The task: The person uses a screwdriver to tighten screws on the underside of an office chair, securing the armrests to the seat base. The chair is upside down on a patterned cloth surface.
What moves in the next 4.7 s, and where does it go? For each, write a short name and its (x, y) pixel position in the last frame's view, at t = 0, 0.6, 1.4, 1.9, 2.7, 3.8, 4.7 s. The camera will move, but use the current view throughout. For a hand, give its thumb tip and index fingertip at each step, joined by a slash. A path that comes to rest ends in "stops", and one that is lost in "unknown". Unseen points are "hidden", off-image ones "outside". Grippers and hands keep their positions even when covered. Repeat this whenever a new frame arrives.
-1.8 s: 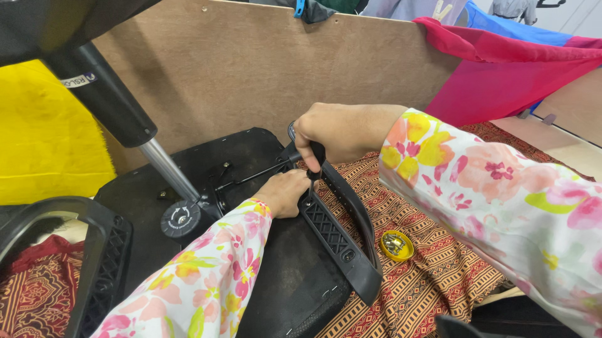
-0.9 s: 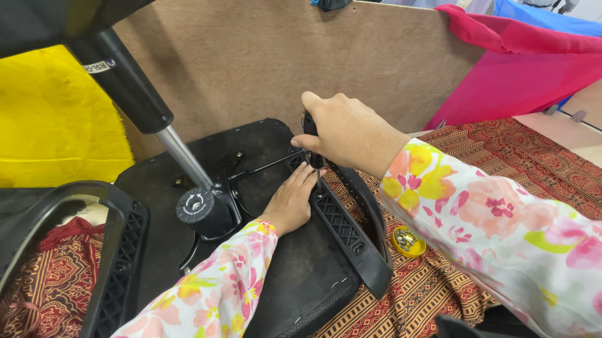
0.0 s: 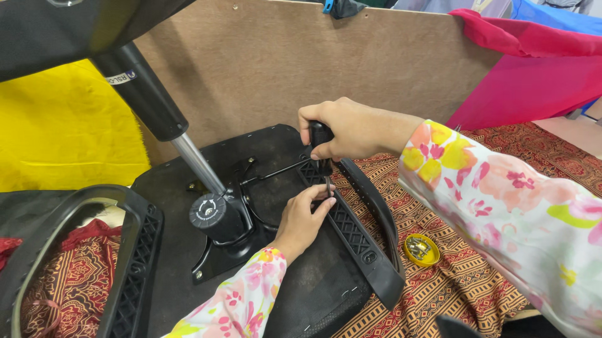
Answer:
black-handled screwdriver: (323, 157) (327, 161) (334, 158) (326, 164) (326, 168) (362, 213) (425, 233)
left hand: (332, 200)/(332, 188) (334, 197)/(330, 195) (336, 197)/(329, 197) (336, 197)/(327, 197) (332, 211)/(326, 195) (323, 215)/(314, 185) (323, 215)/(316, 188)
right hand: (315, 157)/(311, 141) (329, 173)/(320, 156) (320, 154)/(331, 140) (323, 175)/(316, 161) (302, 179)/(308, 169) (342, 233)/(354, 215) (405, 241)/(422, 237)

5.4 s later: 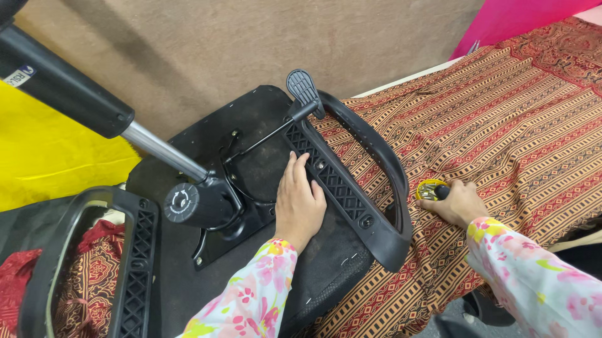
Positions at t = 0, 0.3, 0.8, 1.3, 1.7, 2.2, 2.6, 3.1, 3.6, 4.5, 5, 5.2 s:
black-handled screwdriver: (441, 192) (466, 185) (414, 149) (377, 103) (312, 100) (294, 111) (300, 108) (309, 106) (294, 115) (307, 108) (303, 114) (299, 115)
small yellow dish of screws: (432, 192) (458, 184) (452, 202) (452, 202) (452, 202) (452, 202) (452, 202) (452, 202) hidden hidden hidden hidden
left hand: (314, 182)/(303, 153) (314, 182)/(304, 153) (312, 183)/(302, 154) (312, 182)/(300, 154) (313, 181)/(300, 154) (312, 182)/(304, 149) (320, 162)/(316, 161) stops
right hand: (417, 204)/(452, 184) (442, 194)/(481, 189) (391, 155)/(408, 161) (355, 91)/(361, 104) (291, 63)/(298, 62) (271, 98)/(268, 93) (281, 91)/(282, 79) (303, 88)/(301, 77) (263, 64)/(273, 85) (289, 31)/(287, 30) (272, 40)/(268, 39) (261, 44)/(257, 48)

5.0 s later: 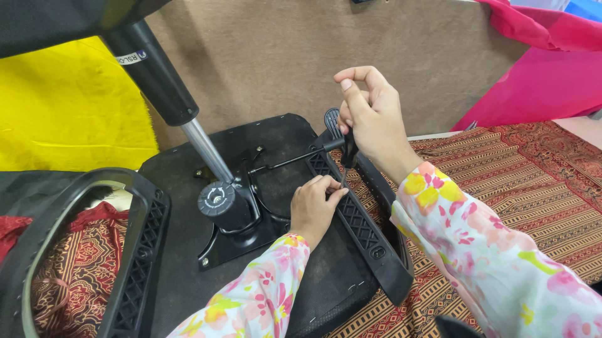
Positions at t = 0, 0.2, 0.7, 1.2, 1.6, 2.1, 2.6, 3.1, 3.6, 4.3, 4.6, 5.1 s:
black-handled screwdriver: (350, 147) (348, 147) (348, 147) (349, 145) (331, 148) (341, 146) (356, 145) (357, 151) (360, 154) (350, 156) (362, 154) (352, 150)
left hand: (345, 190)/(337, 190) (346, 192)/(335, 193) (347, 191)/(338, 193) (347, 190)/(337, 192) (345, 188)/(334, 190) (342, 187)/(342, 177) (353, 200)/(337, 180) (358, 204)/(337, 181) (358, 204)/(338, 182) (348, 201)/(336, 183) stops
right hand: (345, 84)/(339, 82) (336, 84)/(329, 86) (346, 100)/(343, 92) (348, 84)/(348, 79) (308, 90)/(308, 86) (326, 111)/(320, 101) (345, 130)/(346, 116) (335, 120)/(354, 126) (337, 123)/(356, 138) (325, 124)/(353, 129) (343, 117)/(349, 115) (330, 111)/(326, 109)

